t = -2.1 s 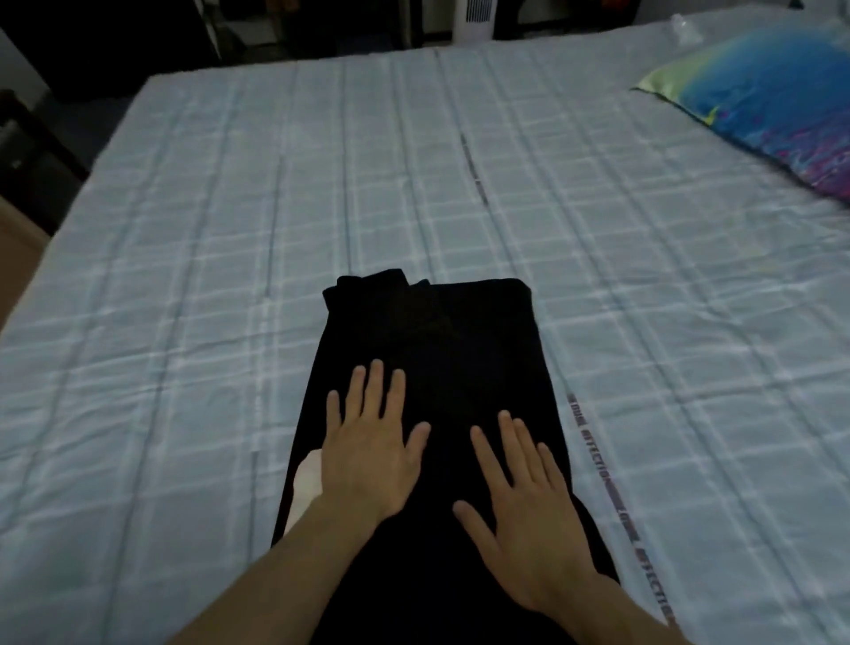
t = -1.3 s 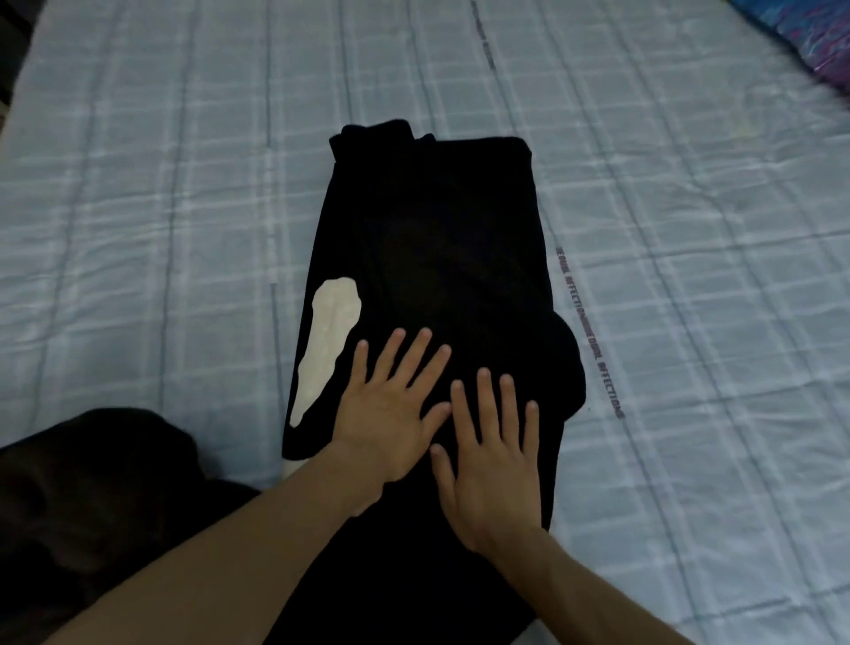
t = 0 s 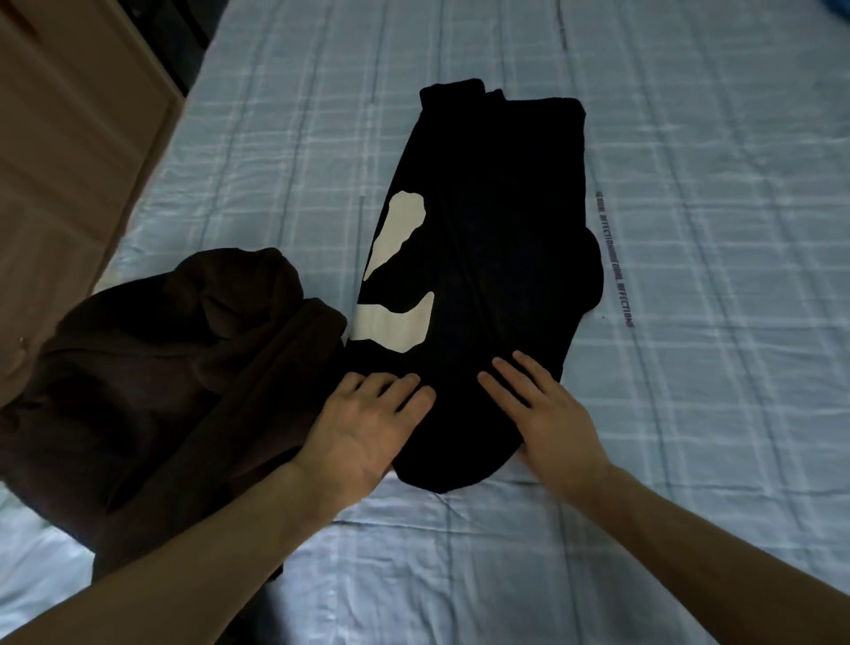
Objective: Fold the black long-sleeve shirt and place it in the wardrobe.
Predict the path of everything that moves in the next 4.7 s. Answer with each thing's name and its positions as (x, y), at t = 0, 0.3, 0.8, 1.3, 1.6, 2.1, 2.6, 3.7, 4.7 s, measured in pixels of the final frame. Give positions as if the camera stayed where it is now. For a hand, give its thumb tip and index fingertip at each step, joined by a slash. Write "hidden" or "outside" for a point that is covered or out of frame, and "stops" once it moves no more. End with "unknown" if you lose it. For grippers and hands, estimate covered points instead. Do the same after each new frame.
black long-sleeve shirt with white print: (478, 279) (478, 279) (504, 355) (505, 309) (504, 265) (501, 220) (498, 228) (498, 228) (499, 213)
left hand: (370, 465)/(413, 401) (463, 597)/(502, 504) (435, 602)/(466, 522) (445, 359)/(462, 337) (462, 208)/(435, 187) (422, 128)/(394, 104) (467, 203)/(457, 168) (492, 173)/(484, 149) (412, 289)/(467, 230)
right hand: (523, 433)/(486, 377) (614, 505)/(556, 451) (596, 521)/(590, 444) (609, 399)/(615, 394) (597, 238)/(600, 239) (559, 81)/(580, 66) (499, 191)/(511, 157) (504, 209)/(506, 181) (546, 294)/(533, 226)

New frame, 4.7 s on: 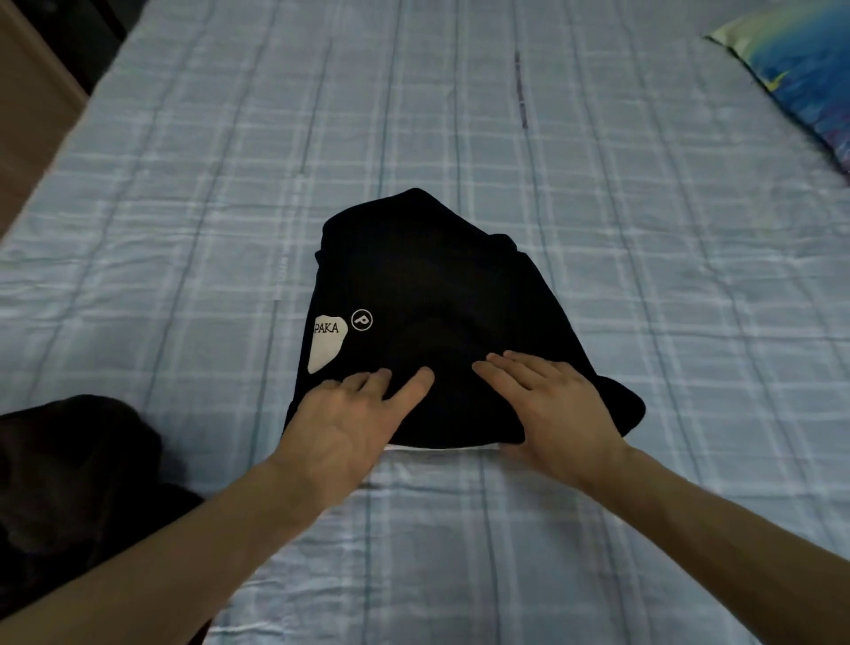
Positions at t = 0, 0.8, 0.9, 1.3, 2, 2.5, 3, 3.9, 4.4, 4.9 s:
black long-sleeve shirt with white print: (445, 332) (471, 331) (491, 375) hidden hidden hidden hidden hidden outside outside
left hand: (326, 453)/(400, 374) (287, 469)/(355, 374) (234, 544)/(324, 393) unknown
right hand: (496, 456)/(483, 369) (564, 449)/(542, 349) (621, 503)/(592, 356) unknown

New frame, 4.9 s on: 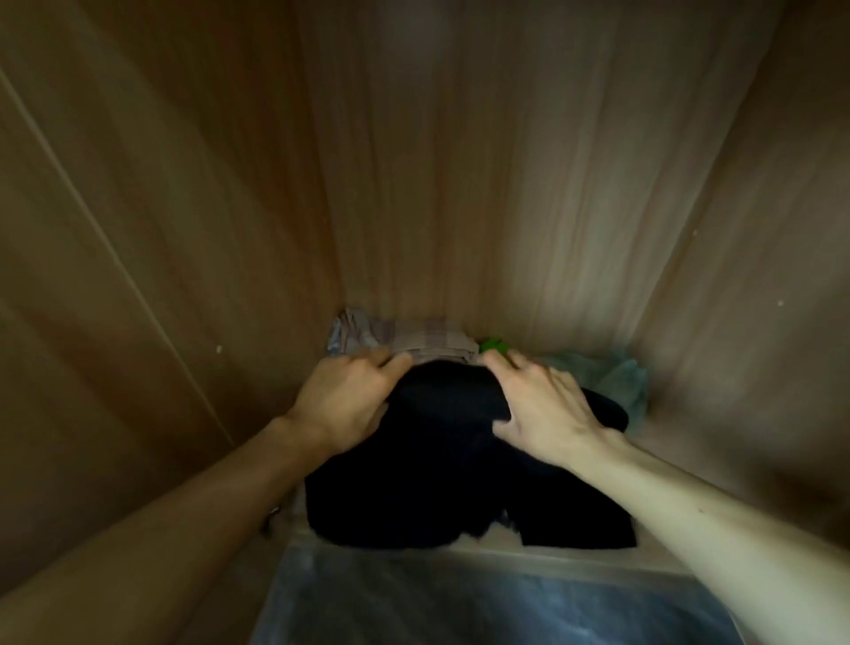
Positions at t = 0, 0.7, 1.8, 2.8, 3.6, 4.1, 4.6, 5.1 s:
black long-sleeve shirt with white print: (432, 446) (410, 427) (407, 420) stops
left hand: (385, 401)/(409, 360) (383, 533)/(396, 472) (409, 441)/(407, 412) (420, 470)/(416, 439) (408, 46)/(340, 238) unknown
right hand: (491, 420)/(479, 355) (430, 512)/(434, 464) (417, 441)/(424, 409) (424, 481)/(431, 436) (789, 90)/(680, 152) unknown

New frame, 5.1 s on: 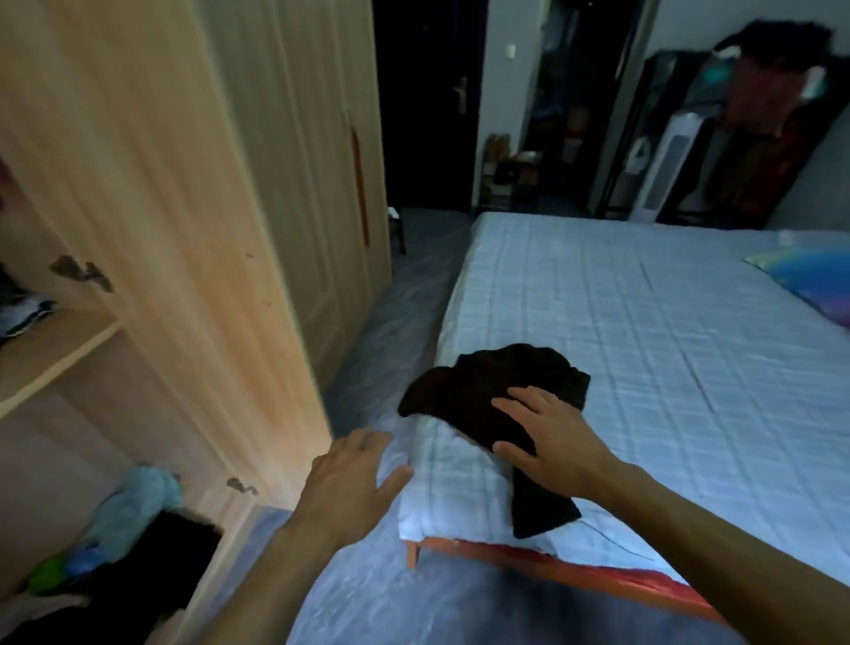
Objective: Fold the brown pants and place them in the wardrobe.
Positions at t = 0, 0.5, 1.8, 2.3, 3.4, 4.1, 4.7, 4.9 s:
brown pants: (498, 399) (498, 399) (498, 399) (498, 399) (591, 341) (820, 316) outside (795, 363)
left hand: (412, 466)/(390, 429) (599, 434)/(572, 406) (587, 355)/(570, 351) (587, 385)/(562, 369) (615, 269)/(617, 268) (819, 212)/(824, 211) (824, 290)/(828, 290) (756, 278)/(762, 277)
right hand: (498, 441)/(493, 397) (709, 430)/(685, 393) (625, 354)/(622, 335) (599, 384)/(582, 363) (655, 281)/(651, 278) outside outside (820, 299)/(821, 300)

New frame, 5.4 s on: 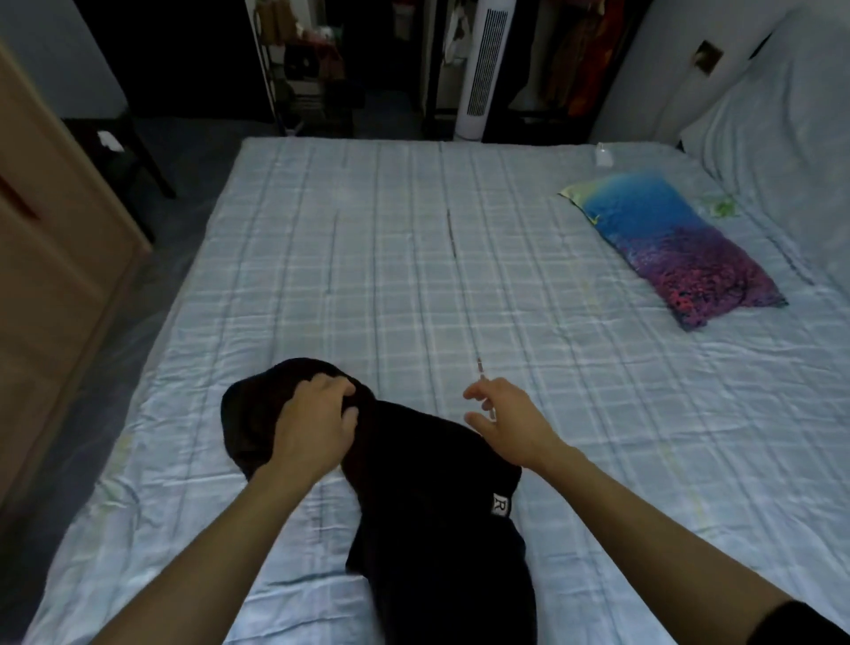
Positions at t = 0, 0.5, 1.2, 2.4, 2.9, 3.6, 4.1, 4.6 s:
brown pants: (412, 492) (417, 507) (408, 476) (453, 403) (443, 485) (350, 510) (355, 470) (392, 400)
left hand: (351, 412)/(348, 394) (427, 460)/(425, 449) (496, 468)/(505, 444) (464, 234)/(470, 222) (366, 218)/(357, 202) (326, 179)/(316, 157) (276, 176)/(261, 152) (253, 231)/(258, 136)
right hand: (466, 414)/(465, 395) (508, 477)/(511, 462) (504, 478)/(508, 471) (516, 306)/(503, 279) (481, 353)/(550, 345) (465, 359)/(488, 232) (454, 375)/(449, 342) (530, 242)/(548, 254)

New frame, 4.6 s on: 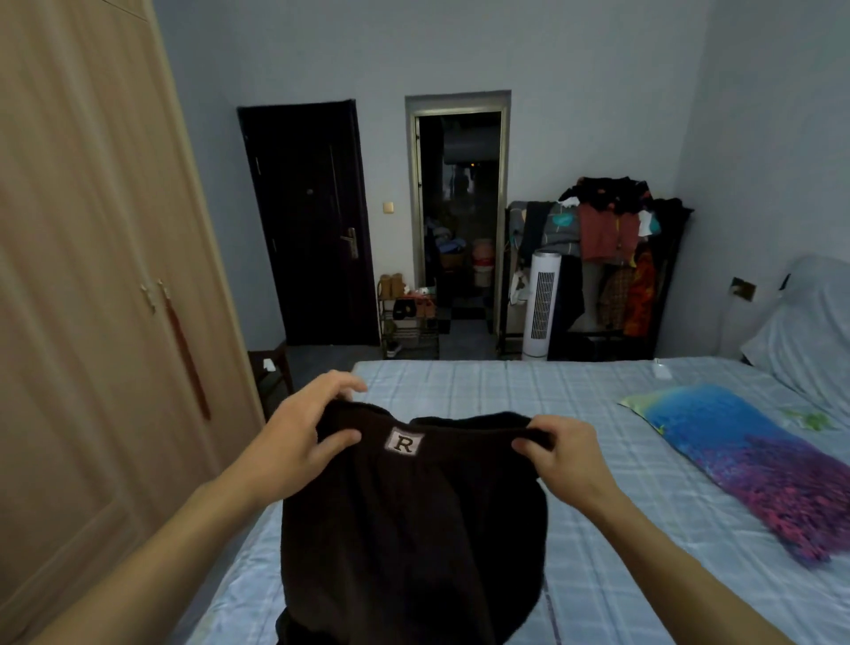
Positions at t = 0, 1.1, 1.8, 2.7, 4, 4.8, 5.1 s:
brown pants: (412, 532) (461, 523) (451, 526) (471, 507) (461, 461) (480, 503) (475, 430)
left hand: (358, 434)/(367, 398) (373, 448)/(350, 432) (359, 443)/(361, 430) (457, 421)/(449, 425) (445, 389)/(432, 335) (441, 442)/(436, 412) (447, 328)/(436, 301)
right hand: (516, 445)/(522, 452) (586, 409)/(565, 403) (569, 415)/(562, 399) (487, 422)/(492, 422) (521, 370)/(518, 353) (526, 414)/(529, 391) (538, 328)/(545, 306)

